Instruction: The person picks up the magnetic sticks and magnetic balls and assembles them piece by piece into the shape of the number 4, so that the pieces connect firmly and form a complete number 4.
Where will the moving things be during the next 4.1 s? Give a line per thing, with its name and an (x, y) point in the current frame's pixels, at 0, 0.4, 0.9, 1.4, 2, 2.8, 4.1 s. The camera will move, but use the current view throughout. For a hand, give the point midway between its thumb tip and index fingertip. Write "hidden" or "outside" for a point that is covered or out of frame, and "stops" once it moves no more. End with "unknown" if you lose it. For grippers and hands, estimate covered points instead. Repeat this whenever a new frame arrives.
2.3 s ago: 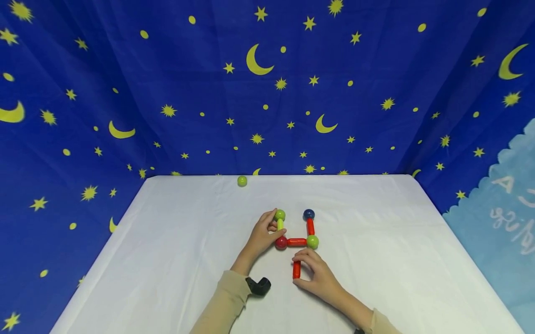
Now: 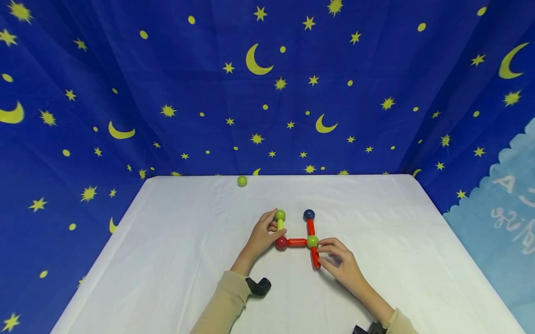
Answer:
green magnetic ball: (242, 181) (242, 181) (242, 181) (242, 181) (243, 180) (238, 186) (252, 213)
left hand: (280, 219) (279, 219) (270, 208) (250, 188) (243, 179) (237, 185) (250, 212)
right hand: (316, 257) (311, 248) (311, 248) (313, 247) (313, 243) stops

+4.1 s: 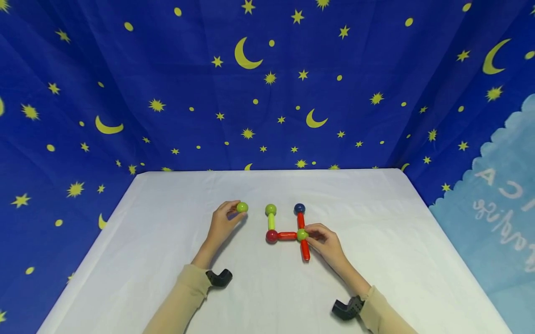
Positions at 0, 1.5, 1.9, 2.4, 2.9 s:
green magnetic ball: (242, 208) (282, 242) (295, 254) (303, 264) (306, 267)
left hand: (241, 208) (282, 245) (295, 258) (304, 267) (307, 271)

